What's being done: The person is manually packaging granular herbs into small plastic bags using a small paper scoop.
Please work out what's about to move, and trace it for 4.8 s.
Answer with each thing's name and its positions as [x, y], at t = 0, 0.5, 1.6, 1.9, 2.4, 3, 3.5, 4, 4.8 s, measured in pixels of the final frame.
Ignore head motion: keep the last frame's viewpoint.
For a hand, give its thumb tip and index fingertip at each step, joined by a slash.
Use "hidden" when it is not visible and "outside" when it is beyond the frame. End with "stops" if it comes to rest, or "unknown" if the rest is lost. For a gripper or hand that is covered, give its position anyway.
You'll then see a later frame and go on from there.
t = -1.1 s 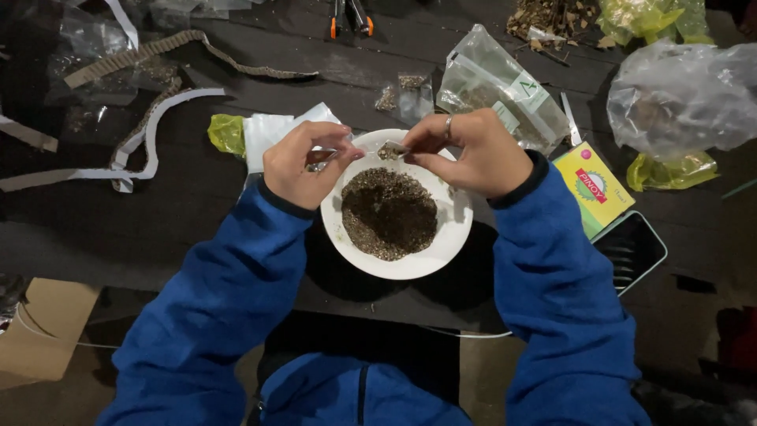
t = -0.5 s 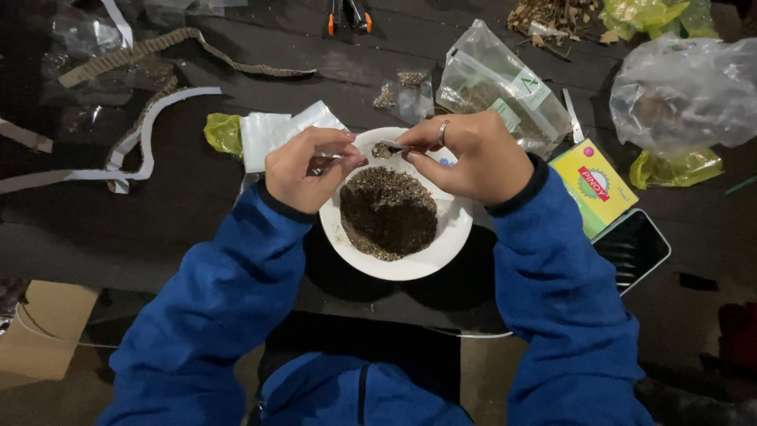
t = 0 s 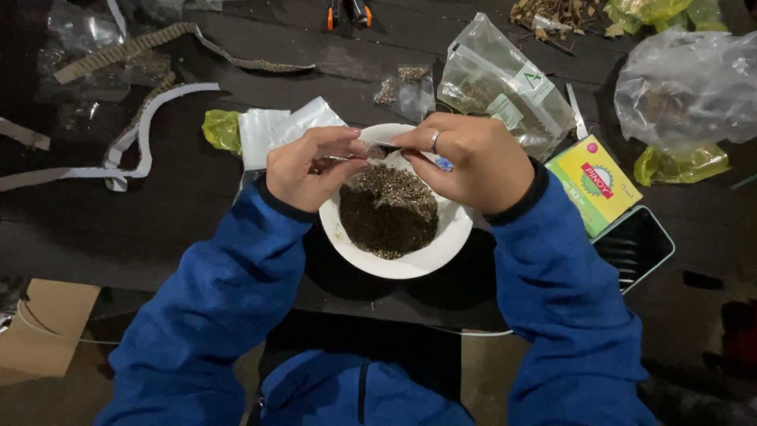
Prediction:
small white paper scoop: [383, 146] [375, 148] [384, 147] [414, 180] [391, 190] stops
small clear plastic bag: [349, 159] [355, 171] [355, 173] [344, 154] [360, 155] [364, 163] [360, 174] [365, 173] [369, 162]
left hand: [369, 160]/[359, 135] [367, 171]/[357, 127] [363, 164]/[362, 141] [348, 142]/[348, 124] [364, 156]/[362, 137] [364, 161]/[362, 137] [362, 157]/[345, 144] [360, 160]/[346, 146] [358, 149]/[354, 127]
right hand: [409, 149]/[396, 145] [403, 135]/[389, 140] [410, 141]/[404, 143] [437, 168]/[425, 163] [375, 171]/[370, 129] [384, 148]/[377, 148] [367, 168]/[368, 159] [376, 160]/[376, 160] [376, 145]/[379, 130]

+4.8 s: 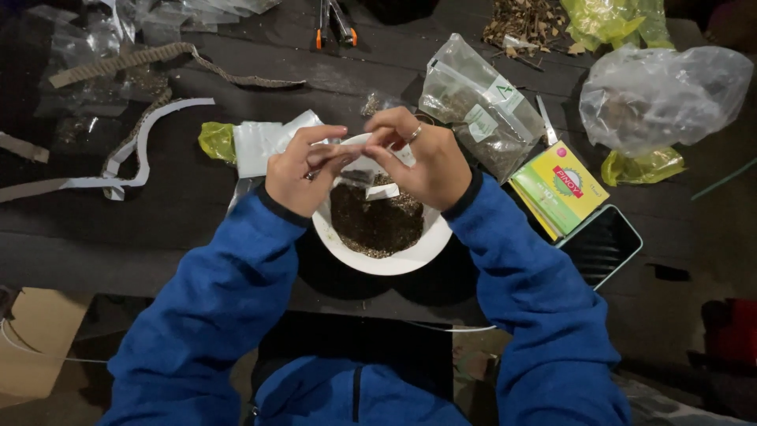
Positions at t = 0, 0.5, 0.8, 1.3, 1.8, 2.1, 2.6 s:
small clear plastic bag: [358, 162] [391, 91] [385, 99] [374, 100] stops
small clear plastic bag: hidden [298, 134] [298, 130] [293, 119] [341, 149] [350, 151] [349, 154]
left hand: [348, 152]/[343, 132] [295, 135]/[285, 115] [302, 144]/[289, 111] [290, 113]/[287, 109] [330, 135]/[328, 128] [347, 147]/[345, 135] [347, 148]/[347, 147]
right hand: [364, 147]/[367, 133] [407, 107]/[411, 76] [395, 122]/[404, 89] [374, 133]/[373, 97] [357, 140]/[353, 135] [359, 136]/[358, 135] [357, 140]/[356, 144]

